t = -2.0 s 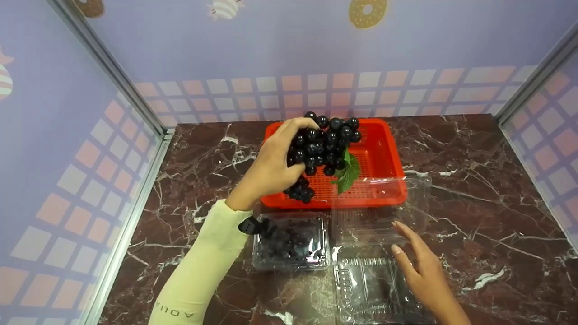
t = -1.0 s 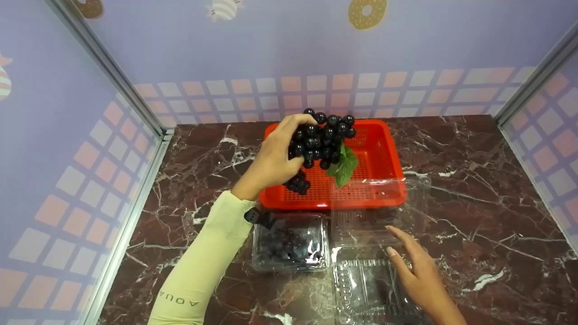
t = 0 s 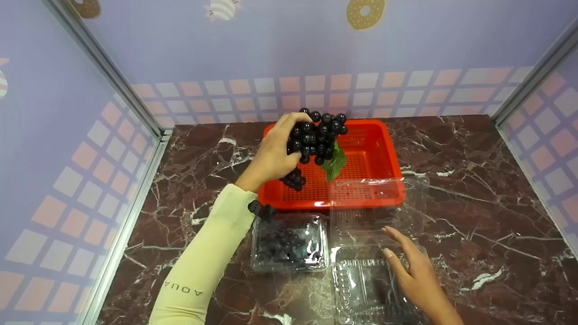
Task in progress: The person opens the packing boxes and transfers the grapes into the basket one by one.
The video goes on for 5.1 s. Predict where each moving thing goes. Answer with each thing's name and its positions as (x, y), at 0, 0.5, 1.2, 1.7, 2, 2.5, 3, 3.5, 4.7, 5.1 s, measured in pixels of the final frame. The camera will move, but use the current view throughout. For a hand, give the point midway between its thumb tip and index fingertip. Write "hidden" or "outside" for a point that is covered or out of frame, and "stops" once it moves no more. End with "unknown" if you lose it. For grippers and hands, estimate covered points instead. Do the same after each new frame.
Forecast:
large black grape bunch with green leaves: (310, 144) (309, 145) (309, 151) (310, 154) (309, 156) (310, 156) (310, 158) (312, 164) stops
left hand: (301, 135) (300, 136) (301, 143) (302, 145) (301, 146) (304, 147) (306, 148) (308, 152) stops
right hand: (381, 234) (378, 236) (377, 238) (377, 238) (377, 239) (377, 239) (376, 239) (376, 239) (369, 240) (366, 239)

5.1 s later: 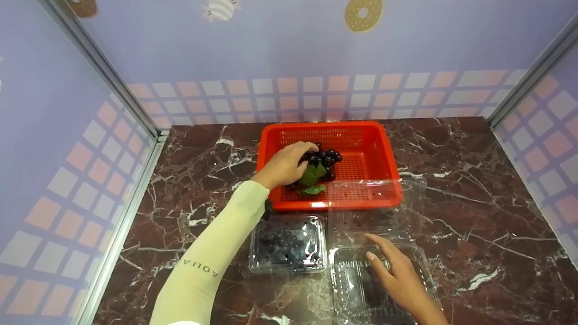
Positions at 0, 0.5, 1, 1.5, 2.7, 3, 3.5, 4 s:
left hand: (310, 153) (310, 160) (308, 168) (305, 175) (299, 200) (301, 210) (300, 228) (298, 239)
right hand: (364, 240) (357, 239) (352, 238) (347, 238) (337, 239) (335, 239) (330, 241) (327, 245)

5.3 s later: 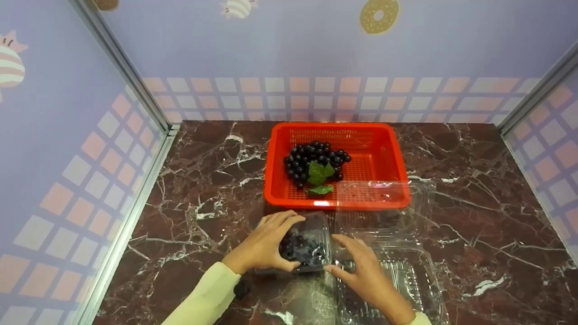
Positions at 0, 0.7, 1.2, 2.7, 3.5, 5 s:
small dark purple grape bunch: (294, 246) (296, 249) (297, 251) (295, 259) stops
left hand: (299, 237) (299, 239) (300, 239) (291, 228) (298, 226) (312, 200)
right hand: (325, 247) (316, 245) (311, 245) (314, 243) (315, 254) (312, 274)

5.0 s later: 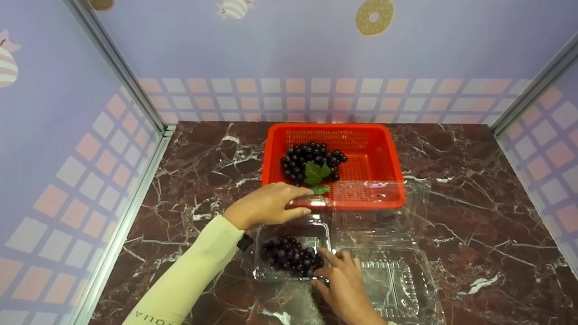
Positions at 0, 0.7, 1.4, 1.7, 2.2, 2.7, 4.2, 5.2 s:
left hand: (308, 200) (303, 190) (310, 197) (312, 206) (310, 218) (304, 230) (299, 252) (297, 261)

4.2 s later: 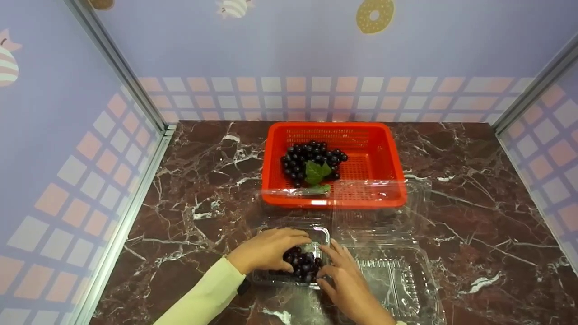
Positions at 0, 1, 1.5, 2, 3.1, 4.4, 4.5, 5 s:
small dark purple grape bunch: (297, 263) (299, 265) (298, 264) (297, 261) (299, 252) (303, 233) (303, 231) (305, 223)
clear plastic clamshell box: (291, 247) (292, 247) (292, 247) (291, 247) (291, 250) (290, 259) stops
left hand: (299, 251) (297, 260) (297, 259) (297, 257) (299, 246) (298, 231) (298, 230) (298, 221)
right hand: (314, 278) (314, 282) (313, 283) (313, 283) (312, 282) (326, 261) (328, 261) (331, 260)

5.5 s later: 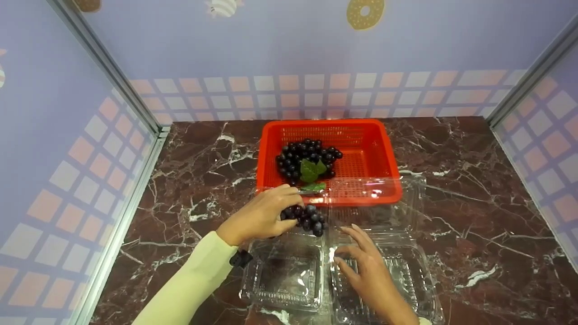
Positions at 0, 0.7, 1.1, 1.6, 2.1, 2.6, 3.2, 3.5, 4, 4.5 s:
small dark purple grape bunch: (299, 217) (301, 199) (300, 191) (301, 173) (303, 163) (304, 163) (302, 167) (299, 171) (295, 178) (293, 182)
left hand: (296, 212) (298, 197) (301, 189) (302, 168) (304, 156) (307, 156) (305, 159) (305, 161) (310, 161) (312, 161)
right hand: (332, 255) (333, 252) (334, 251) (334, 252) (334, 252) (335, 252) (335, 252) (335, 252) (336, 251) (340, 233)

